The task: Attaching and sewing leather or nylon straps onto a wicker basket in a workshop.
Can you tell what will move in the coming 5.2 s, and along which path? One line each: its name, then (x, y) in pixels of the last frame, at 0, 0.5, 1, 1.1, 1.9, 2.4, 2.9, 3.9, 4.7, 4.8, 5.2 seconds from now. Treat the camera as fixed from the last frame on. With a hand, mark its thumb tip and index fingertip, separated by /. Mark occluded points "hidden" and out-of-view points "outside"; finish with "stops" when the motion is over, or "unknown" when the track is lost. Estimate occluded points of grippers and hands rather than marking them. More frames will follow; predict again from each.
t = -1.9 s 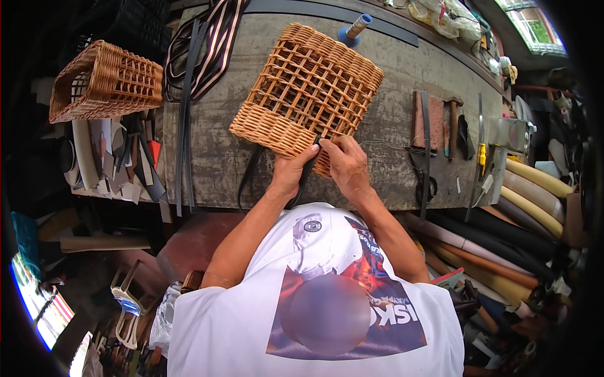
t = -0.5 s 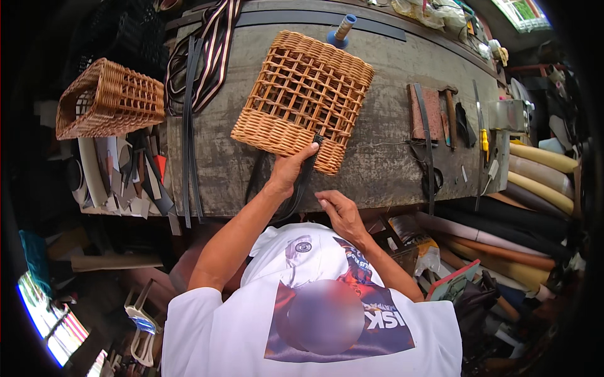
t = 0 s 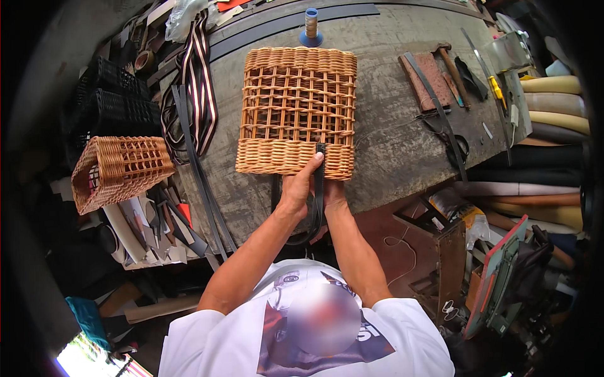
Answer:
black leather handle strap: (319, 184) (318, 183) (317, 182) (317, 182) (322, 181) (320, 180) (320, 182) (316, 189) (319, 212) (319, 213) (315, 141)
curved needle with thread: hidden hidden (344, 228) (352, 247) (384, 166) (348, 198) (319, 153) hidden hidden hidden (331, 104)
left hand: (321, 155)/(319, 151) (320, 155)/(314, 150) (320, 155)/(315, 153) (320, 155)/(315, 153) (322, 152)/(321, 154) (322, 150)/(320, 154) (318, 146)/(325, 149) (300, 148)/(298, 144) (235, 146)/(238, 140) (256, 128)/(257, 122) (328, 107)/(330, 100)
right hand: (332, 152)/(322, 140) (327, 147)/(320, 138) (353, 222)/(353, 224) (369, 234)/(367, 236) (398, 174)/(397, 171) (359, 197)/(357, 193) (335, 184)/(332, 177) (323, 184)/(322, 170) (309, 176)/(310, 160) stops

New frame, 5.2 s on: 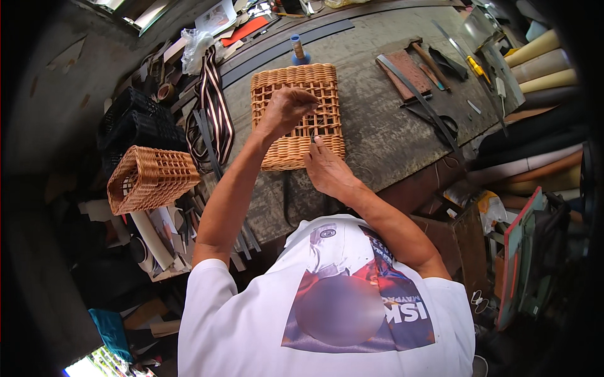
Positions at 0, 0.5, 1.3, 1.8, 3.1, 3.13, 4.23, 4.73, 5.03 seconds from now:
black leather handle strap: (313, 138) (313, 136) (313, 137) (313, 137) (318, 171) (318, 172) (318, 171) (318, 171) (322, 176)
curved needle with thread: (318, 104) (320, 113) (304, 109) (287, 106) hidden hidden (451, 298) (468, 189) (400, 147)
left hand: (316, 106)/(317, 101) (320, 112)/(321, 111) (304, 113)/(303, 107) (276, 113)/(283, 100) (304, 159)/(316, 142) (302, 159)/(317, 143) (305, 163)/(320, 144) (305, 162)/(319, 143) (320, 159)/(323, 144)
right hand: (313, 166)/(312, 155) (312, 167)/(313, 155) (312, 166)/(312, 153) (315, 166)/(315, 156) (460, 230)/(459, 228) (463, 235)/(462, 232) (469, 290)/(468, 289) (472, 188)/(471, 186) (410, 150)/(411, 148)

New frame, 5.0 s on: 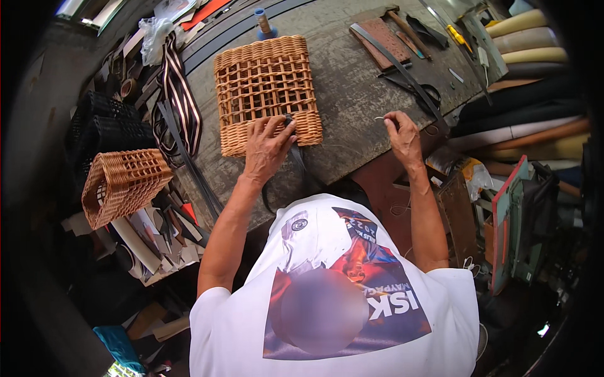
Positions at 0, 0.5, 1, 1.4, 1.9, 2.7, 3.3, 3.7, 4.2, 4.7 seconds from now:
open-weave tan wicker basket: (267, 94) (262, 92) (265, 93) (263, 94) (263, 95) (265, 96) (264, 94) (269, 91) (274, 93) (276, 105)
black leather handle strap: (297, 156) (294, 155) (295, 151) (293, 150) (293, 142) (293, 142) (292, 147) (291, 151) stops
curved needle with thread: (379, 118) (323, 169) hidden hidden hidden hidden hidden hidden hidden hidden
left hand: (293, 138)/(295, 122) (292, 141)/(290, 115) (294, 149)/(291, 119) (294, 152)/(291, 121) (296, 152)/(291, 122) (297, 153)/(292, 126) (293, 154)/(289, 123) (289, 147)/(286, 118) (287, 141)/(285, 115) (288, 136)/(287, 112)
right hand: (390, 120)/(391, 118) (322, 166)/(321, 168) (299, 137)/(294, 129) unknown

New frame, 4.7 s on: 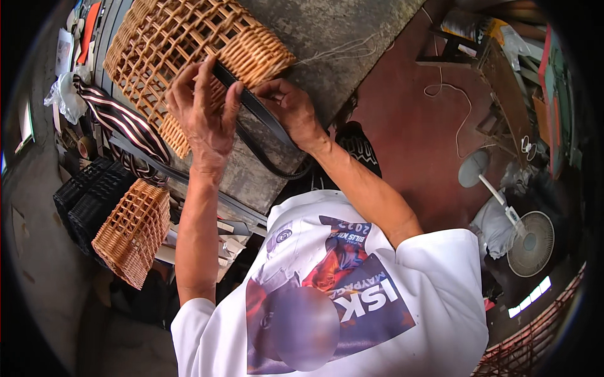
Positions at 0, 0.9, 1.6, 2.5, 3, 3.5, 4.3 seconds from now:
open-weave tan wicker basket: (193, 58) (228, 65) (219, 65) (225, 62) (220, 60) (223, 64) (211, 50)
black leather handle strap: (259, 109) (222, 120) (207, 130) (230, 117) (215, 119) (231, 114) (246, 110)
curved needle with thread: hidden (246, 105) (236, 89) hidden hidden hidden (285, 104)
left hand: (240, 84)/(214, 56) (204, 84)/(189, 58) (194, 81)/(178, 56) (212, 78)/(193, 54) (204, 79)/(187, 56) (214, 79)/(192, 55) (223, 83)/(200, 58)
right hand: (261, 98)/(260, 92) (247, 107)/(239, 105) (238, 95)/(232, 100) (217, 84)/(220, 83) (235, 60)/(232, 62) (246, 94)/(241, 92) (285, 92)/(274, 85)

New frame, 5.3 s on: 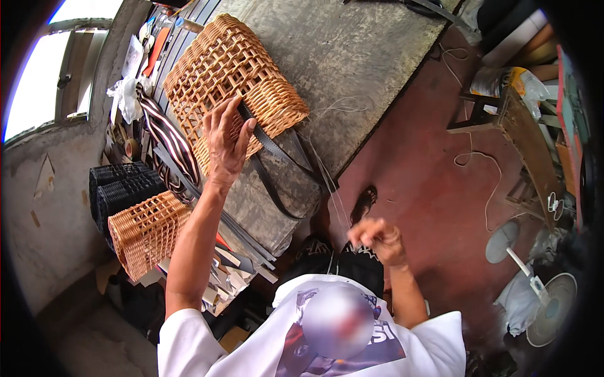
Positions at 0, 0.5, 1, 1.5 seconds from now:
curved needle with thread: (353, 241) (420, 299) (447, 295) (487, 246)
left hand: (254, 120)/(240, 98) (258, 115)/(243, 93) (259, 112)/(244, 92) (264, 113)/(247, 92)
right hand: (365, 240)/(369, 241) (429, 292)/(429, 293) (454, 297)/(454, 295) (500, 239)/(499, 236)

